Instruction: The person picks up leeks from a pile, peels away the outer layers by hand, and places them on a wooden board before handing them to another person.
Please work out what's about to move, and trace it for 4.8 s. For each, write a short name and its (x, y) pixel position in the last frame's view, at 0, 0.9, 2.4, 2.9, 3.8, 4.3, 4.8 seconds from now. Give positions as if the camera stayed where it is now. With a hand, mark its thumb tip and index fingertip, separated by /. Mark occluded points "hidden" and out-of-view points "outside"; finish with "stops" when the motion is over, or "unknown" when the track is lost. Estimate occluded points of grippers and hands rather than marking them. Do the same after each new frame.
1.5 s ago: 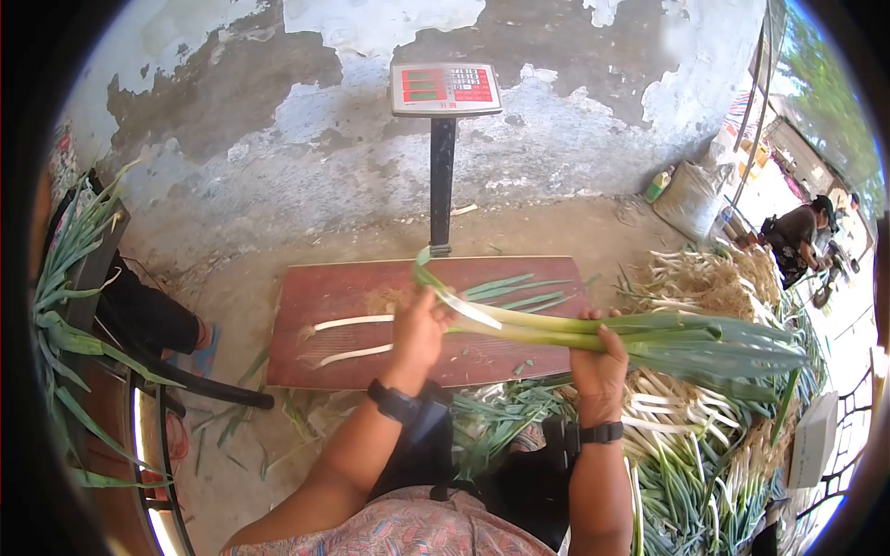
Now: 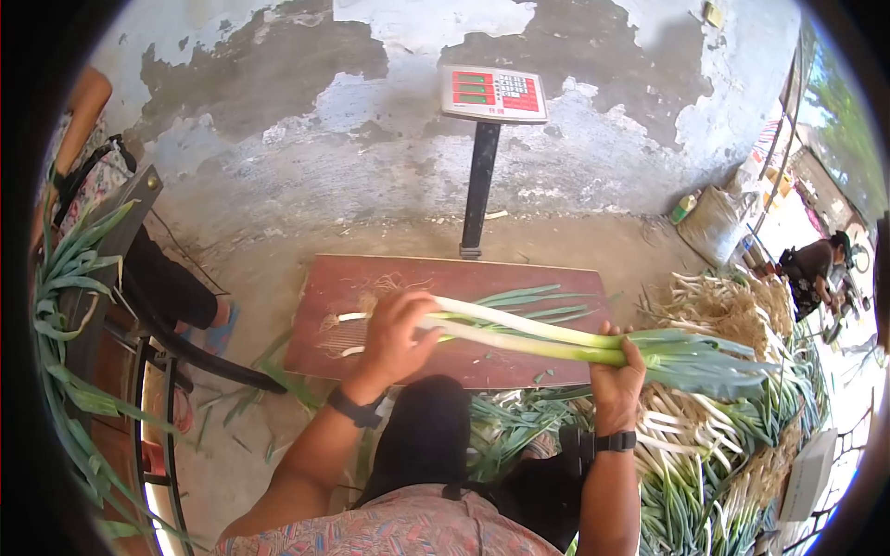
bunch of large leeks: (573, 345) (597, 353) (546, 318) (565, 337) (559, 337) (543, 333) (526, 341)
left hand: (441, 327)/(438, 303) (458, 330)/(449, 335) (420, 399)/(419, 397) (439, 408)/(429, 397) (479, 398)/(479, 378) (459, 391)/(456, 371) (457, 394)/(451, 374)
right hand: (626, 340)/(630, 331) (629, 340)/(616, 327) (638, 339)/(631, 327) (604, 344)/(603, 326) (606, 338)/(594, 330) (615, 331)/(617, 320) (608, 330)/(618, 330)

